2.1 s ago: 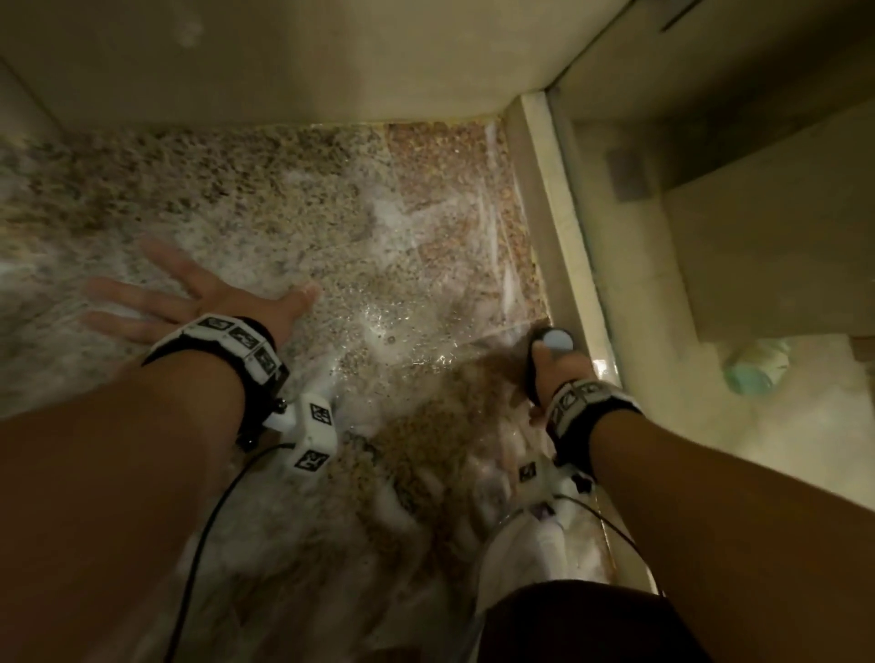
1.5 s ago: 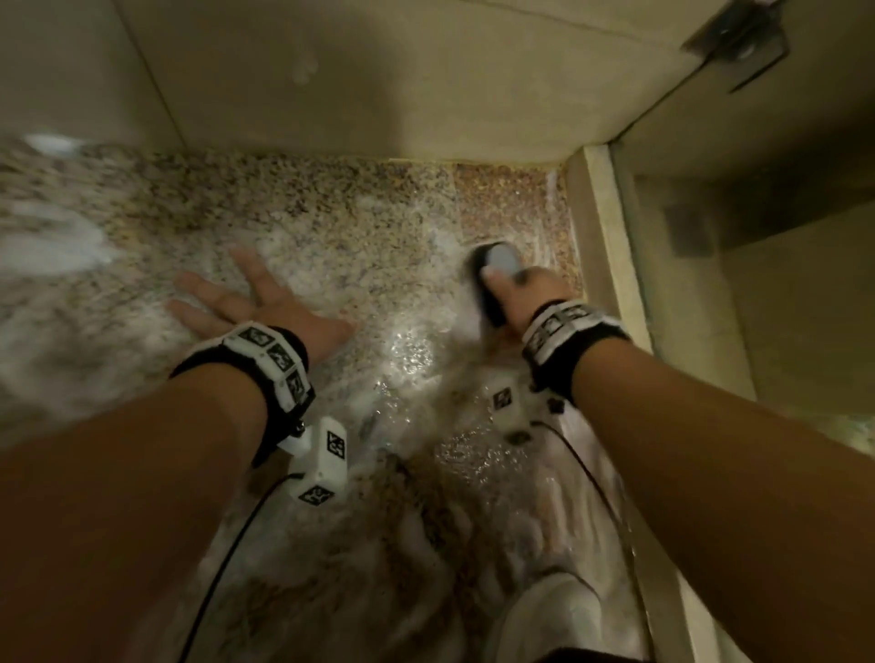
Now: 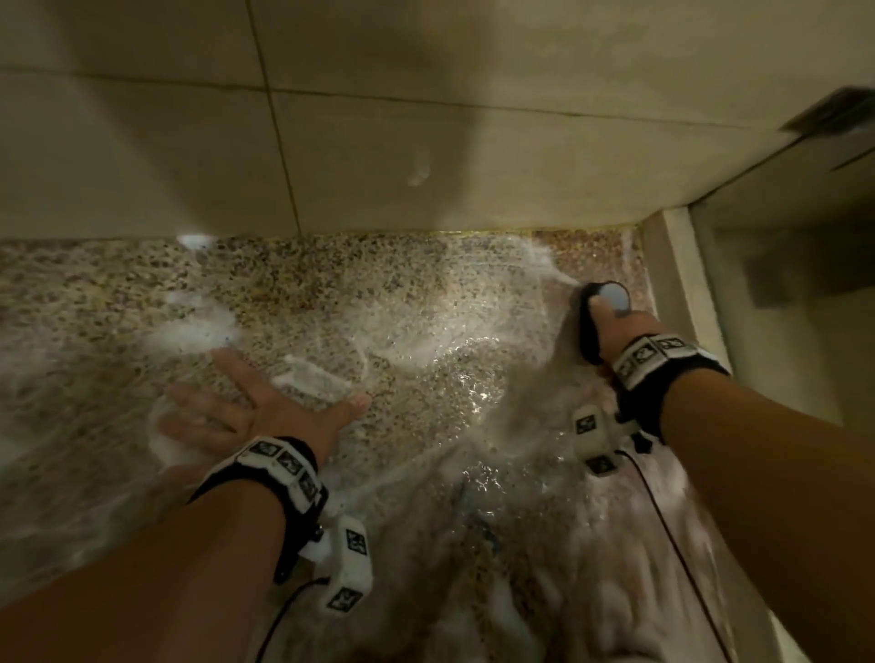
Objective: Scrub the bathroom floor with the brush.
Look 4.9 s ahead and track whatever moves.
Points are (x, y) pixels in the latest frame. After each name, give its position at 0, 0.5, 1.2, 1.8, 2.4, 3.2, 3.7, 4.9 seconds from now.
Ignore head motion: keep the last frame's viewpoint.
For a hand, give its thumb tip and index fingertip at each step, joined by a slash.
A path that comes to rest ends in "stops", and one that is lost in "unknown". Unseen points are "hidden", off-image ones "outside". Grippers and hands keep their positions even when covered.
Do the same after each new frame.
black and grey scrub brush: (603, 317) (584, 281) (454, 252) (439, 258) (424, 261) (352, 263) (306, 262) (277, 268)
left hand: (379, 391)/(224, 351) (380, 391)/(222, 352) (379, 383)/(221, 352) (152, 342)/outside (294, 408)/(118, 379) (233, 420)/(52, 383) (201, 415)/(18, 401) (211, 469)/outside
right hand: (592, 289)/(609, 332) (571, 239)/(582, 286) (420, 248)/(450, 246) (438, 251)/(448, 261) (395, 242)/(419, 259) (323, 246)/(369, 278) (266, 249)/(340, 287) (241, 272)/(293, 255)

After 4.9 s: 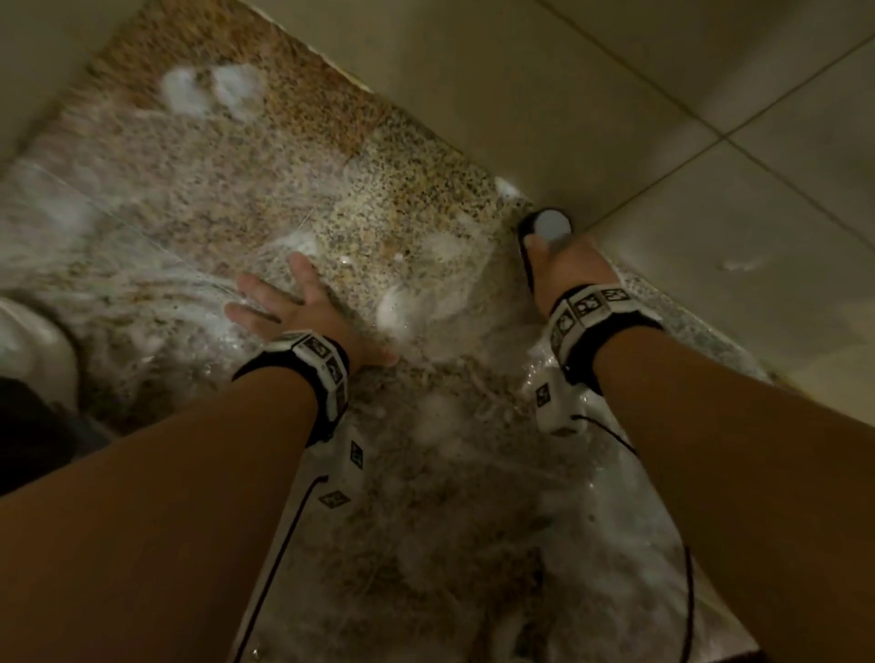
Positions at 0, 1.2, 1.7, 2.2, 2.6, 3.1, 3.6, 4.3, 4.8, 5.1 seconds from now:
black and grey scrub brush: (547, 247) (574, 262) (600, 283) (626, 304) (460, 261) (374, 204) (412, 241) (427, 303) (414, 315) (341, 325)
right hand: (527, 235)/(560, 245) (558, 240)/(585, 277) unknown

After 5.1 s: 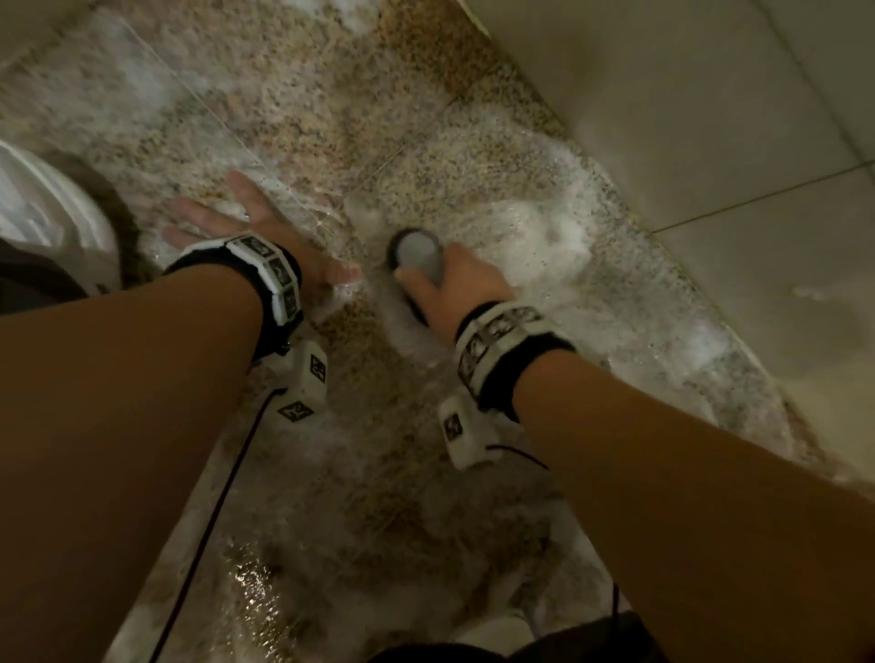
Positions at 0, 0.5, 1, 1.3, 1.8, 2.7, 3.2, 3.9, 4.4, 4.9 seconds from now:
black and grey scrub brush: (418, 269) (591, 200) (339, 187) (511, 89) (384, 227) (605, 225) (537, 278) (553, 129) (497, 78) (338, 121)
left hand: (365, 269)/(232, 175) (368, 272)/(231, 176) (362, 256)/(222, 172) (365, 264)/(223, 172) (340, 261)/(222, 168) (360, 278)/(242, 185) (359, 285)/(324, 250) (335, 299)/(342, 264) (306, 141)/(166, 77) (299, 116)/(139, 91)
right hand: (408, 262)/(441, 269) (573, 165)/(597, 204) (320, 184)/(354, 165) (494, 43)/(510, 89) (373, 224)/(412, 215) (607, 205)/(624, 243) (539, 254)/(539, 289) (540, 78)/(535, 174) (479, 33)/(504, 110) (320, 111)/(367, 112)

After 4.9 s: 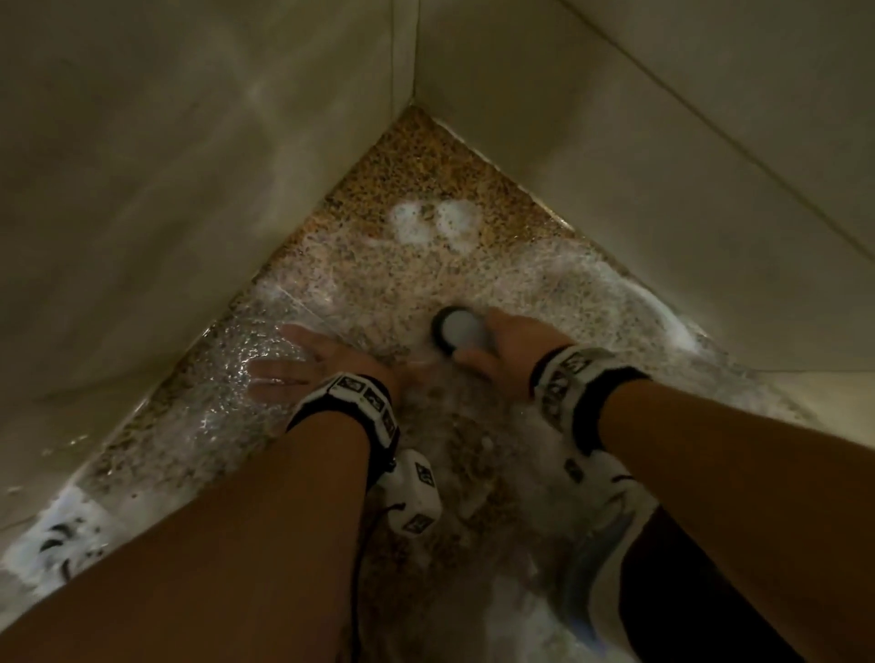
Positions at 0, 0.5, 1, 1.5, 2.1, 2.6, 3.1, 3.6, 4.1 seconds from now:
black and grey scrub brush: (465, 339) (415, 334) (390, 313) (398, 244) (347, 239) (318, 248) (349, 289) (378, 337) (562, 278)
left hand: (438, 348)/(290, 337) (417, 354)/(276, 329) (417, 345)/(279, 328) (422, 345)/(279, 333) (414, 336)/(274, 332) (398, 359)/(278, 334) (264, 377)/(225, 352) (254, 376)/(198, 358) (392, 308)/(330, 321)
right hand: (457, 344)/(482, 319) (408, 344)/(430, 308) (379, 314)/(404, 298) (383, 262)/(398, 259) (333, 252)/(352, 242) (295, 253)/(335, 240) (323, 295)/(359, 270) (363, 343)/(402, 311) (535, 264)/(563, 288)

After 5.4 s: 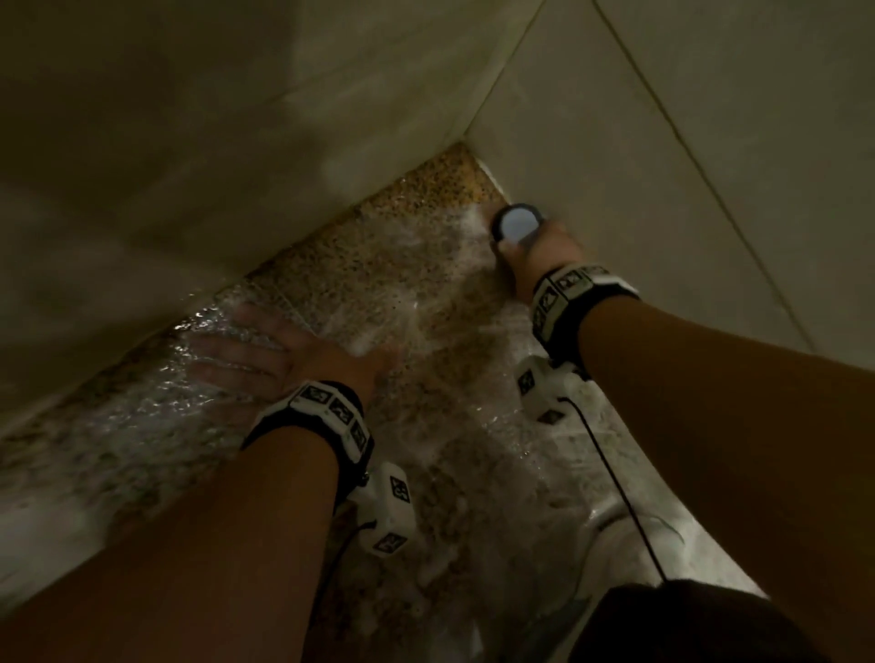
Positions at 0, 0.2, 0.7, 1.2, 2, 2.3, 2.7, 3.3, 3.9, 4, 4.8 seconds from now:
black and grey scrub brush: (518, 239) (459, 176) (384, 225) (444, 195) (442, 188) (468, 166) (503, 221) (500, 213) (470, 246) (405, 312) (488, 261)
left hand: (404, 346)/(288, 335) (405, 330)/(233, 308) (397, 323)/(223, 315) (397, 326)/(228, 312) (395, 330)/(227, 311) (400, 329)/(228, 314) (401, 325)/(230, 311) (404, 325)/(231, 312) (362, 356)/(236, 311) (311, 351)/(223, 306) (294, 355)/(190, 336)
right hand: (499, 238)/(539, 235) (443, 174)/(453, 180) (361, 228)/(392, 219) (413, 185)/(425, 197) (422, 170)/(449, 177) (459, 156)/(472, 174) (506, 199)/(527, 217) (479, 192)/(497, 233) (438, 247)/(463, 257) (389, 334)/(405, 322) (468, 246)/(497, 263)

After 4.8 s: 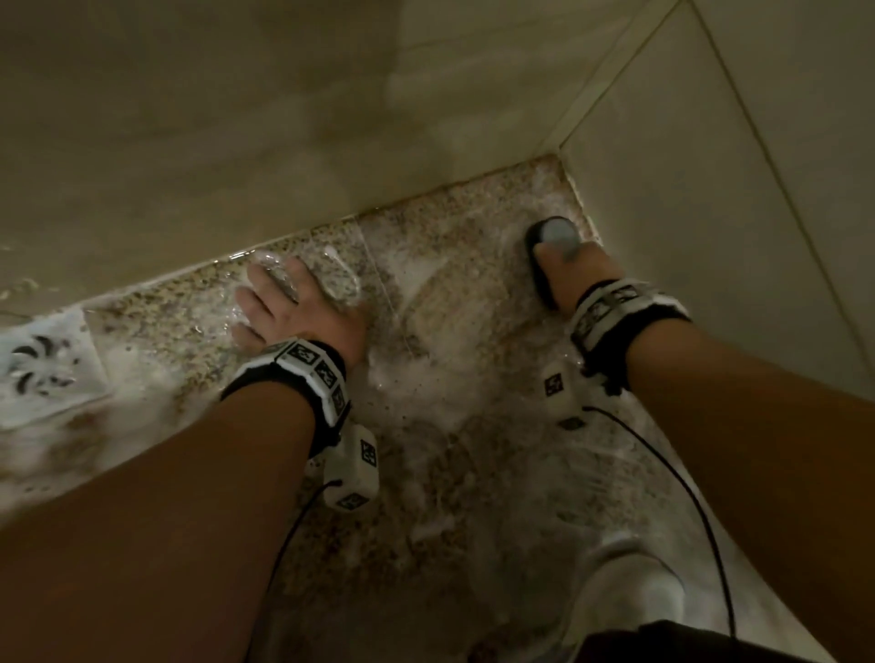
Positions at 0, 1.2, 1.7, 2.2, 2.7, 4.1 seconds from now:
black and grey scrub brush: (554, 257) (325, 266) (175, 335) (421, 244) (277, 313) (342, 255)
left hand: (360, 294)/(286, 255) (118, 411)/(52, 385) (124, 386)/(56, 355) (138, 366)/(59, 328) (182, 376)/(108, 332) (219, 371)/(158, 337)
right hand: (538, 236)/(562, 265) (301, 259)/(359, 275) (154, 342)/(214, 356) (389, 226)/(436, 259) (243, 313)/(302, 308) (315, 245)/(371, 269)

